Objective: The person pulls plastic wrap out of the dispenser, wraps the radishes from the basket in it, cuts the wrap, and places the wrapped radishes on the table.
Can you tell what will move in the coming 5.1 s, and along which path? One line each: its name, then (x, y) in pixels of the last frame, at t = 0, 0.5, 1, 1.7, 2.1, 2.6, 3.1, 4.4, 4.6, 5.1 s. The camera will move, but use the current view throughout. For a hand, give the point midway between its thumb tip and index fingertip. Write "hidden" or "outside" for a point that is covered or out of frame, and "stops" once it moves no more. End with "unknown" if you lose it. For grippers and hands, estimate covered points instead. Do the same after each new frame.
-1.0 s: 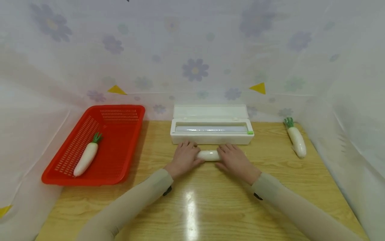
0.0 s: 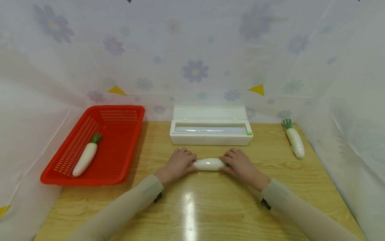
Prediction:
left hand: (199, 167) (198, 163) (197, 163) (198, 166) (197, 164) (193, 157) (187, 160) (198, 156) (200, 156) (204, 157)

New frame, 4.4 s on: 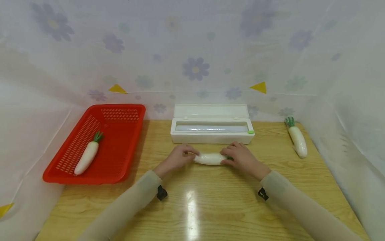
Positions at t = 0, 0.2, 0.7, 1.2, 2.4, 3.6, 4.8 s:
left hand: (199, 155) (200, 155) (205, 156) (207, 155) (206, 160) stops
right hand: (222, 159) (222, 159) (222, 159) (222, 158) (223, 158) (243, 154) (241, 158)

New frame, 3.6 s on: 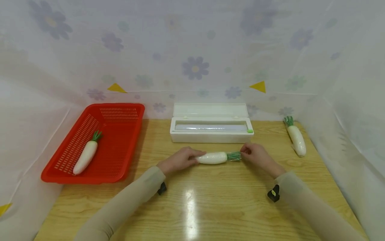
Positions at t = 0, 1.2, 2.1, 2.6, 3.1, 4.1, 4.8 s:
white radish in plastic wrap: (216, 158) (216, 156) (215, 157) (215, 157) (216, 158) (215, 168) (220, 172)
left hand: (205, 157) (205, 157) (202, 157) (202, 156) (202, 157) (207, 180) (218, 187)
right hand: (243, 153) (240, 157) (240, 155) (240, 156) (240, 152) (236, 152) (231, 168)

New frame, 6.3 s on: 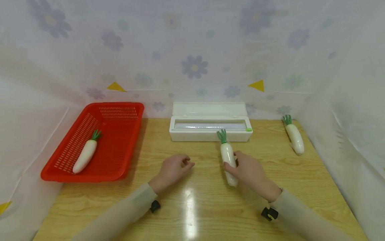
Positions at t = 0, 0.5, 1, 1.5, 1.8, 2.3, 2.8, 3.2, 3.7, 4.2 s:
white radish in plastic wrap: (228, 159) (261, 136) (276, 132) stops
left hand: (194, 163) (187, 158) (184, 159) (183, 159) (182, 159) (182, 157) (180, 135) (182, 127) (181, 129) (180, 125)
right hand: (231, 161) (263, 140) (277, 137) (278, 140) (278, 141) (280, 134) (261, 124) (246, 128) (244, 131) (243, 126)

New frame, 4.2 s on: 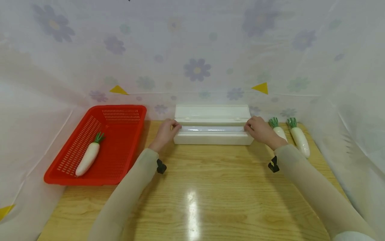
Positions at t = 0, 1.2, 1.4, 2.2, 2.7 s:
sheet of clear plastic wrap: (213, 129) (213, 125) (212, 124) (214, 118) (214, 115)
left hand: (182, 128) (181, 120) (181, 119) (179, 107) (178, 103)
right hand: (246, 129) (246, 123) (247, 120) (252, 109) (254, 104)

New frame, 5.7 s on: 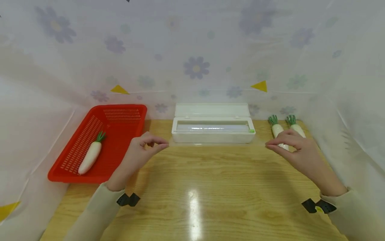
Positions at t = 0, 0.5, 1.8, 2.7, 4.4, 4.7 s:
white radish with green leaves: (91, 155) (91, 155) (91, 155) (91, 155) (98, 152) (104, 153)
sheet of clear plastic wrap: (215, 137) (215, 154) (214, 161) stops
left hand: (169, 145) (171, 173) (182, 180) (180, 180) (103, 150) (109, 147)
right hand: (271, 148) (266, 177) (251, 181) stops

